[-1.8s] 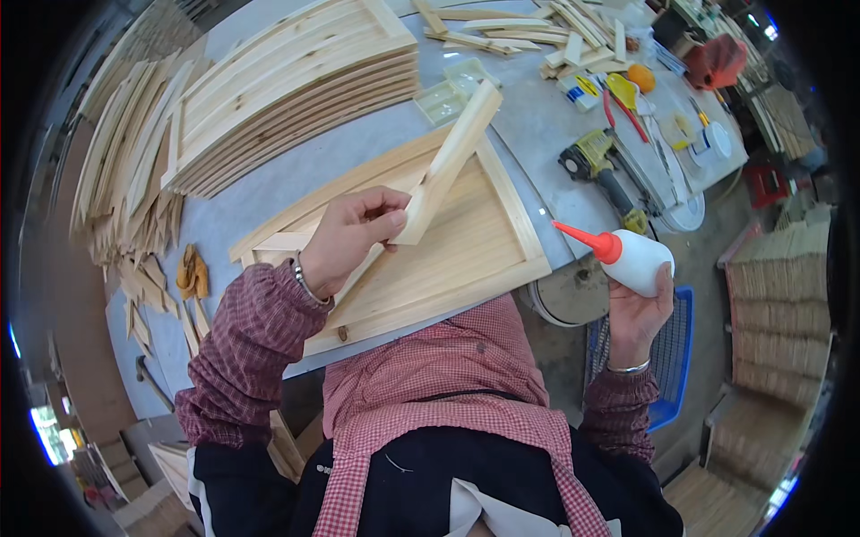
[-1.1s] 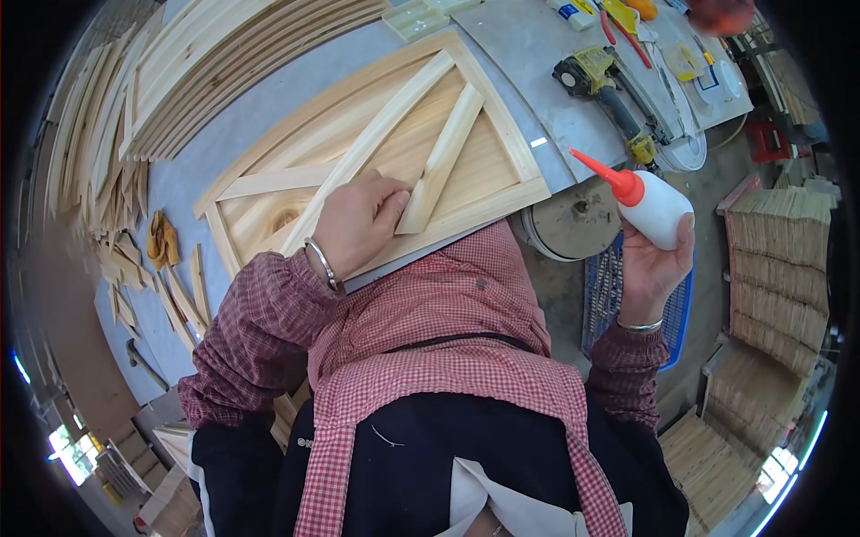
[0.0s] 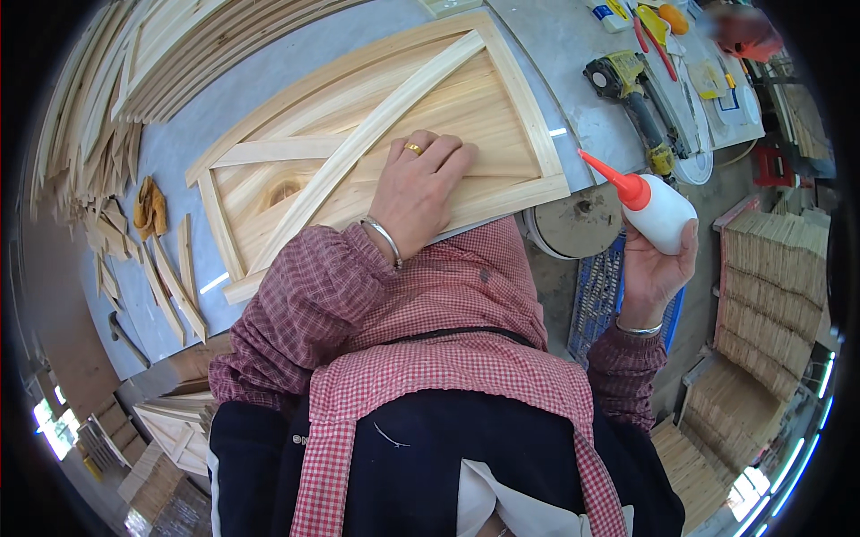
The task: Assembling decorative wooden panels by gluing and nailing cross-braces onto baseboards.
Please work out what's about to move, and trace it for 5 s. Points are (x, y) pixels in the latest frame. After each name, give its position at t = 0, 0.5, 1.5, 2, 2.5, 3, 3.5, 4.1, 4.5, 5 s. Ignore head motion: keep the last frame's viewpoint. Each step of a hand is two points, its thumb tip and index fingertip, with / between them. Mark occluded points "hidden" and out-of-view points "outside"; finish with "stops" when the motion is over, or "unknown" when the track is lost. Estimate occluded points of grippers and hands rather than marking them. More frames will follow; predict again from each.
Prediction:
white glue bottle with red nozzle: (654, 211) (649, 203) (682, 248) (675, 242) (667, 235) (667, 230) (653, 222) (717, 399) (700, 379) (710, 283)
short wooden strip with edge knot: (477, 168) (449, 161) (460, 143) (463, 167) (461, 180) (451, 162) (449, 159) (635, 302) hidden hidden
left hand: (448, 181)/(466, 152) (461, 177)/(487, 153) (441, 125)/(433, 120) (424, 178)/(422, 153) (452, 188)/(471, 164) (466, 172)/(480, 147) (463, 175)/(486, 146) (652, 298)/(641, 289) (657, 244)/(651, 232) outside
right hand: (697, 223)/(674, 192) (689, 213)/(666, 184) (713, 268)/(700, 238) unknown

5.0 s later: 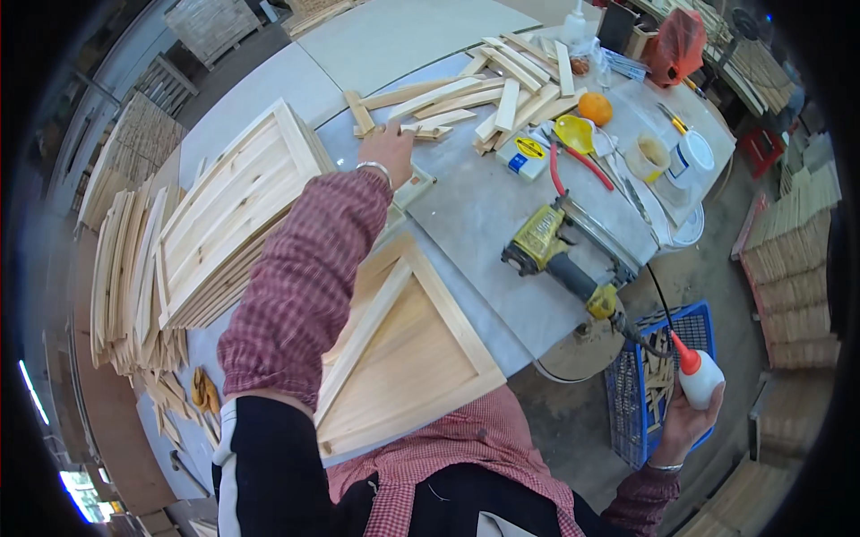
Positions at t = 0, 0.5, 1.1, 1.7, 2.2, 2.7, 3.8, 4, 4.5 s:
white glue bottle with red nozzle: (697, 376) (687, 356) (664, 353) (651, 371) (647, 365) (642, 373) (630, 365) (635, 361) (646, 360)
short wooden strip with dark knot streak: (419, 132) (418, 86) (385, 353) (397, 379) (399, 380) (399, 343) (433, 235) (460, 214) (467, 220)
left hand: (409, 155)/(407, 140) (413, 107)/(413, 91) (353, 363)/(331, 327) (355, 389)/(354, 370) (336, 385)/(352, 378) (354, 371)/(354, 349) (404, 284)/(397, 280) (439, 248)/(429, 246) (429, 127)/(419, 118)
right hand: (723, 386)/(711, 362) (714, 362)/(700, 342) (695, 362)/(672, 332) (682, 379)/(660, 345) (679, 372)/(655, 340) (678, 379)/(655, 349) (667, 365)/(644, 344) (670, 362)/(651, 341) (680, 356)/(662, 340)

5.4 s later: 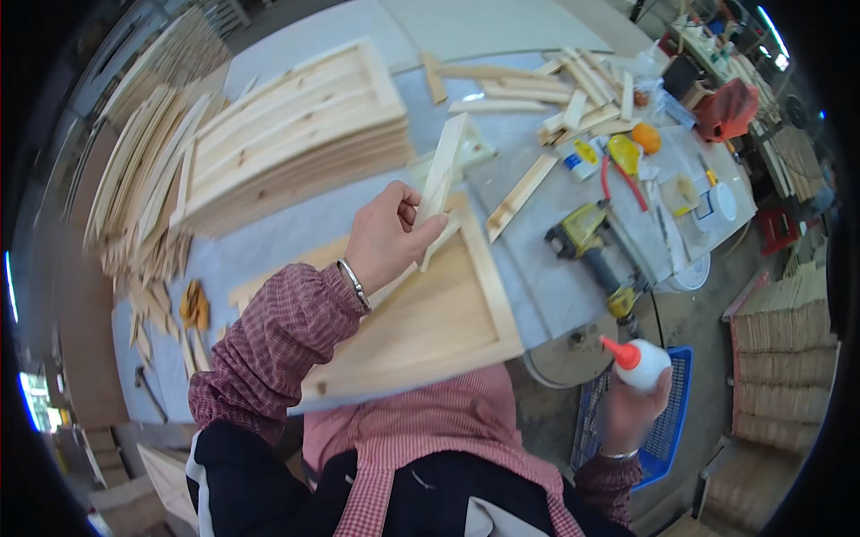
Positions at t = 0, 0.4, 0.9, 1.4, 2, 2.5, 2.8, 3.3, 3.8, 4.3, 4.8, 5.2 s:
white glue bottle with red nozzle: (641, 362) (642, 373) (636, 379) (635, 375) (631, 369) (690, 372) (623, 374) (564, 378) (565, 373) (586, 332) (609, 272) (567, 149)
pale clear wooden strip: (441, 181) (423, 323) (418, 331) (424, 327) (431, 323) (415, 298) (424, 296) (420, 304) (420, 309) (420, 326) (412, 330) (440, 320)
left hand: (440, 224)/(415, 219) (439, 339)/(459, 353) (434, 356)/(440, 371) (380, 354)/(382, 340) (447, 334)/(446, 312) (420, 267)/(434, 237) (414, 257)/(445, 237) (415, 261)/(446, 247) (416, 271)/(444, 246) (414, 283)/(445, 257) (406, 296)/(448, 272) (436, 344)/(443, 312)
right hand: (672, 369)/(656, 345) (675, 383)/(655, 352) (670, 385)/(652, 356) (668, 383)/(649, 353) (667, 380)/(651, 349) (706, 374)/(757, 332) (658, 391)/(673, 335) (591, 388)/(604, 336) (585, 387)/(610, 332) (607, 347)/(641, 300) (634, 278)/(654, 247) (601, 138)/(573, 136)

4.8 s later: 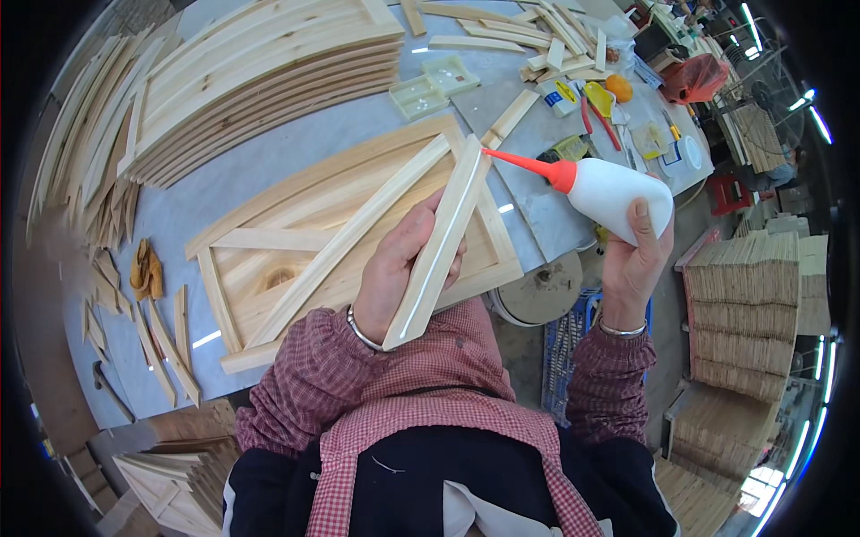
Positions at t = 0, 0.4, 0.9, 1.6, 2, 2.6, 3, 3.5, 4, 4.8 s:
white glue bottle with red nozzle: (611, 195) (553, 84) (522, 76) (513, 77) stops
pale clear wooden strip: (438, 244) (465, 244) (422, 268) (428, 256) (423, 253) (424, 250) (413, 248) stops
left hand: (422, 211)/(458, 189) (449, 268)/(453, 232) (416, 283)/(432, 247) (423, 268)/(450, 242) (428, 264)/(450, 239) (441, 269)/(461, 238) (309, 309)/(286, 276) (292, 356)/(264, 322) (285, 362)/(261, 331) (294, 361)/(266, 321)
right hand: (641, 197)/(651, 175) (595, 80)/(563, 77) (548, 60)/(538, 67) (529, 245)/(523, 240) (507, 250)/(514, 242) (504, 253)/(517, 243) (518, 253)/(523, 241) (524, 253)/(531, 238) (509, 254)/(518, 245) (522, 251)/(527, 243)

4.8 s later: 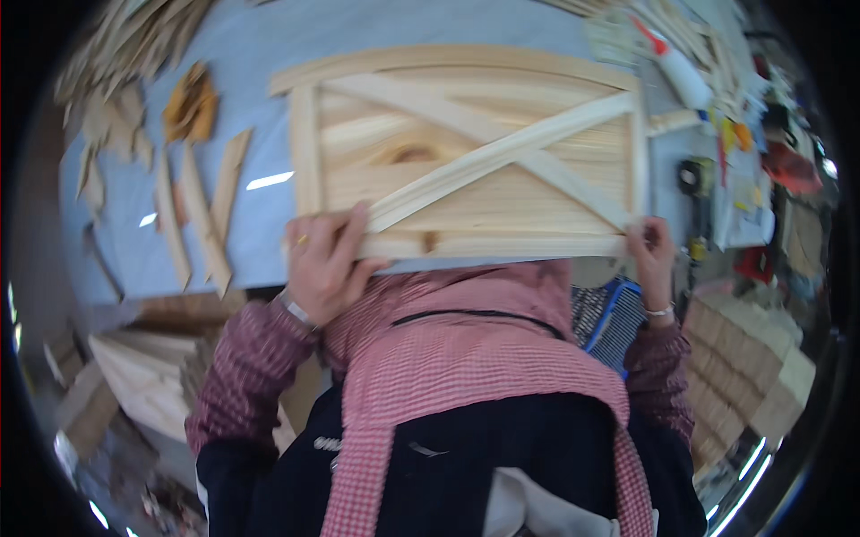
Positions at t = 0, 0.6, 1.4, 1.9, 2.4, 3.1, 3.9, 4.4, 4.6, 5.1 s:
yellow pneumatic nail gun: (696, 188) (695, 183) (695, 128) (650, 149) (576, 193) (551, 237) (695, 274) (682, 271) (675, 266) (620, 187)
left hand: (380, 262)/(364, 205) (376, 260)/(362, 205) (376, 262)/(361, 207) (378, 260)/(362, 206) (382, 257)/(362, 205) (382, 259)/(362, 222) (499, 163)/(511, 129) unknown
right hand: (631, 228)/(636, 224) (692, 211)/(713, 194) (672, 159)/(681, 182) (630, 201)/(636, 204) (554, 263)/(569, 255) (532, 310)/(554, 298) (669, 298)/(666, 284) (650, 301)/(649, 290) (644, 297)/(643, 287) (595, 244)/(598, 235)

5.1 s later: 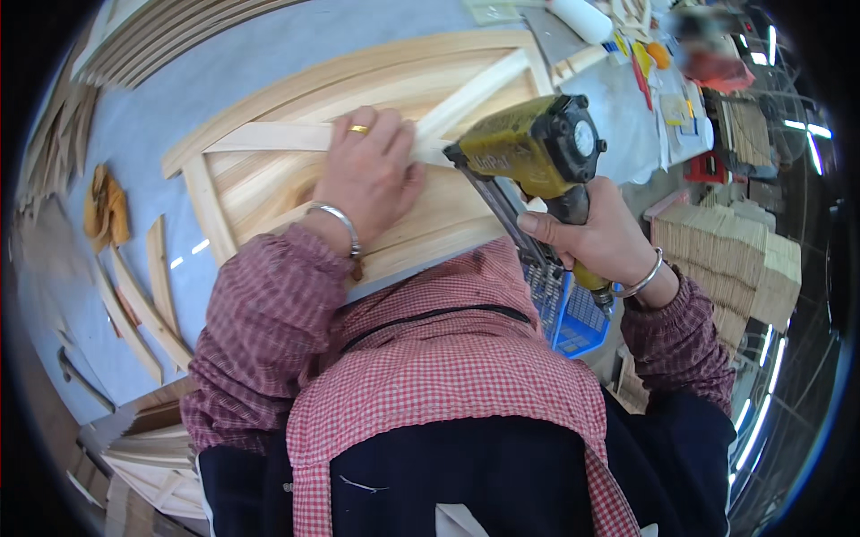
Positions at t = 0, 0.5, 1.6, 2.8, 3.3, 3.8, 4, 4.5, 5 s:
yellow pneumatic nail gun: (535, 156) (567, 143) (486, 126) (548, 140) (490, 137) (483, 116) (413, 77) (268, 71) (631, 103)
left hand: (416, 165)/(414, 126) (280, 150)/(259, 102) (243, 145)/(221, 115) (392, 201)/(352, 123) unknown
right hand: (526, 220)/(529, 207) (547, 207)/(551, 187) (480, 202)/(495, 187) (531, 201)/(544, 197) (481, 214)/(493, 194) (471, 199)/(485, 180) (413, 172)/(429, 142) (282, 149)/(312, 119) (607, 144)/(622, 153)

